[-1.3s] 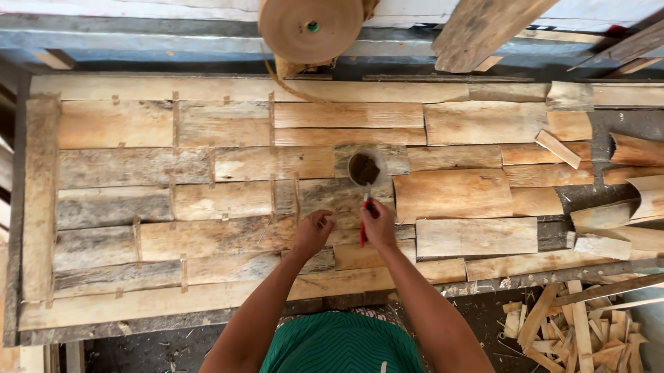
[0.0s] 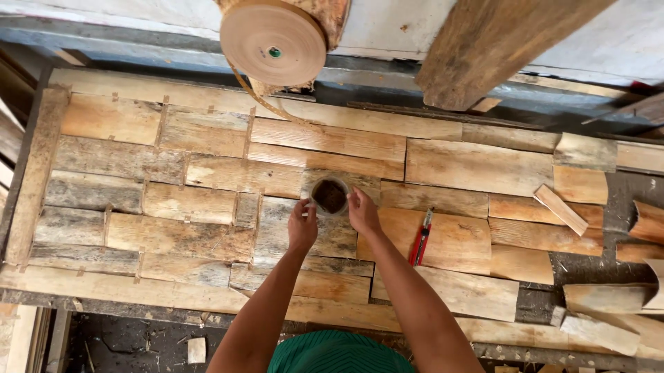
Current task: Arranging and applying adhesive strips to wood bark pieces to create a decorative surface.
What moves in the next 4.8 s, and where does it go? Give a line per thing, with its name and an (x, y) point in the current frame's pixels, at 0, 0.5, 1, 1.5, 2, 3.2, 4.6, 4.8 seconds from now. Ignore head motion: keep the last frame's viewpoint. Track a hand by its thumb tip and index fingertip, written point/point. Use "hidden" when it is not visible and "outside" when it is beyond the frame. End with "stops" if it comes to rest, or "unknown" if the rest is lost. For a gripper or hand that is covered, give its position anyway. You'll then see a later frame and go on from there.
clear plastic cup with dark contents: (330, 196) (375, 179) (422, 171) stops
left hand: (314, 205)/(309, 201) (304, 201)/(304, 195) (307, 193)/(302, 177) (317, 200)/(312, 176) stops
right hand: (348, 195)/(353, 185) (395, 184)/(393, 187) (435, 182)/(436, 179) (360, 193)/(364, 174) (356, 201)/(359, 178) (361, 202)/(365, 182) (377, 202)/(383, 198) (378, 202)/(384, 198)

